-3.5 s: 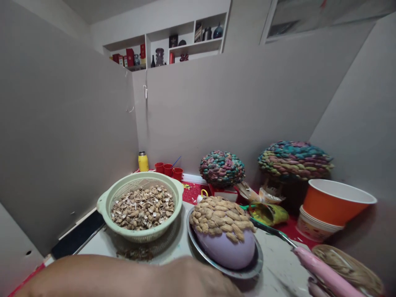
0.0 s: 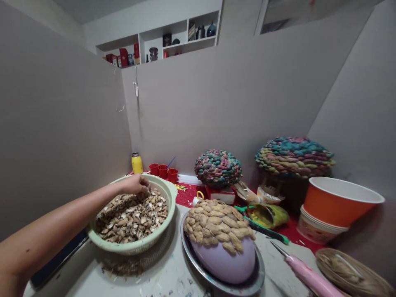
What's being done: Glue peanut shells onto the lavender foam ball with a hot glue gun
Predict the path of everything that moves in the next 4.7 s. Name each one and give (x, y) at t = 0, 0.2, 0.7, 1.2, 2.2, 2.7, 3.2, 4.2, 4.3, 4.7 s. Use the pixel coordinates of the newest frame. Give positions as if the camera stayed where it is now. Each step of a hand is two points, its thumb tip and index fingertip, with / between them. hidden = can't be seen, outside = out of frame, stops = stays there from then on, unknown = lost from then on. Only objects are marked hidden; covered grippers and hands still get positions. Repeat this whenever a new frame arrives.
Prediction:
peanut shell half: hidden hidden (154, 184) outside outside outside outside outside (235, 296) (232, 290)
left hand: (152, 192)/(152, 190) (152, 190)/(153, 189) (158, 186)/(158, 188) outside outside outside outside outside/(229, 289) outside/(221, 283) (236, 293)/(217, 282)

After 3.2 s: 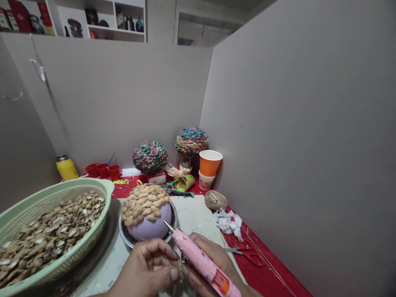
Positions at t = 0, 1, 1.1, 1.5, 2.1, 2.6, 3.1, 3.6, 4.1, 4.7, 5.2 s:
pink hot glue gun: (203, 264) (212, 260) (208, 265) (189, 285) (187, 287) (187, 286) (191, 284) (193, 287) stops
peanut shell half: (180, 266) (155, 260) (149, 256) (147, 253) (147, 253) (148, 254) (149, 254) (148, 253) (148, 253) (147, 252) (149, 256)
left hand: (179, 275)/(175, 263) (155, 259)/(147, 253) (149, 255)/(142, 253) (147, 253)/(138, 254) (148, 253)/(139, 252) (149, 255)/(139, 253) (150, 254)/(140, 252) (148, 252)/(140, 249) (148, 253)/(139, 250) (146, 250)/(139, 248) (149, 256)/(140, 253)
right hand: (183, 268)/(188, 266) (190, 259)/(198, 264) unknown

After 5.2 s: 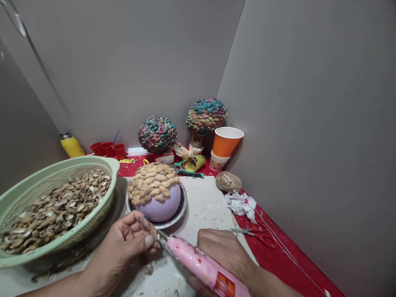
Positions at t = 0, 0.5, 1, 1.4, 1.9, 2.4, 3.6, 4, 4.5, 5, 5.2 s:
pink hot glue gun: (204, 268) (203, 270) (202, 273) (202, 273) (202, 269) (205, 205) (206, 215) stops
peanut shell half: (157, 235) (156, 235) (156, 233) (155, 231) (153, 229) (130, 216) (141, 206) (143, 201) (147, 199) stops
left hand: (157, 236)/(147, 232) (157, 236)/(148, 231) (156, 233)/(147, 228) (155, 231)/(147, 228) (152, 229)/(144, 226) (135, 223)/(121, 221) (134, 213)/(133, 216) (140, 208)/(144, 207) (147, 205)/(150, 201) stops
right hand: (186, 270)/(206, 274) (186, 274)/(206, 275) (186, 271)/(206, 276) (188, 271)/(208, 278) (191, 263)/(206, 271) (205, 208)/(211, 208) (153, 186)/(147, 166) (153, 179)/(150, 167) stops

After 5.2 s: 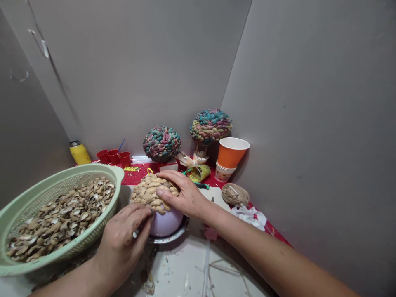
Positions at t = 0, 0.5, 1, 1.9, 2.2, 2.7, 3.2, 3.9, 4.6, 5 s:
left hand: (148, 217)/(155, 214) (144, 220)/(152, 217) (137, 223)/(143, 214) (144, 199)/(148, 181) (146, 199)/(149, 182) (147, 200)/(150, 182) (148, 203)/(149, 183) (151, 208)/(147, 183) (154, 207)/(149, 182) (154, 207)/(150, 182)
right hand: (158, 192)/(155, 178) (158, 192)/(155, 177) (158, 192)/(155, 178) (163, 218)/(150, 220) (160, 215)/(151, 216) (161, 214)/(154, 215) (170, 219)/(161, 220) (177, 212)/(166, 202) (173, 191)/(167, 175) (173, 191)/(167, 176)

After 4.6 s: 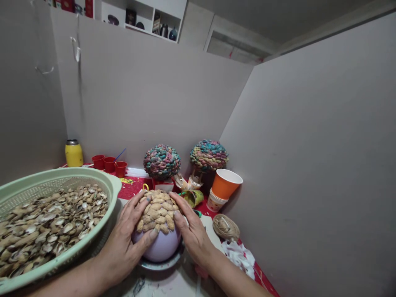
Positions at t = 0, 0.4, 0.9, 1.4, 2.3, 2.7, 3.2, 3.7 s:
pink hot glue gun: (202, 269) (202, 269) (202, 269) (202, 269) (202, 269) (202, 269) (206, 263) (324, 273)
left hand: (151, 227)/(151, 198) (151, 227)/(151, 199) (148, 227)/(148, 199) (137, 215)/(138, 195) outside outside outside outside
right hand: (175, 213)/(169, 194) (174, 213)/(169, 195) (174, 214)/(169, 194) (170, 220)/(169, 195) (217, 238)/(213, 244) (215, 269)/(209, 254) (219, 274)/(206, 253) (276, 260)/(271, 238)

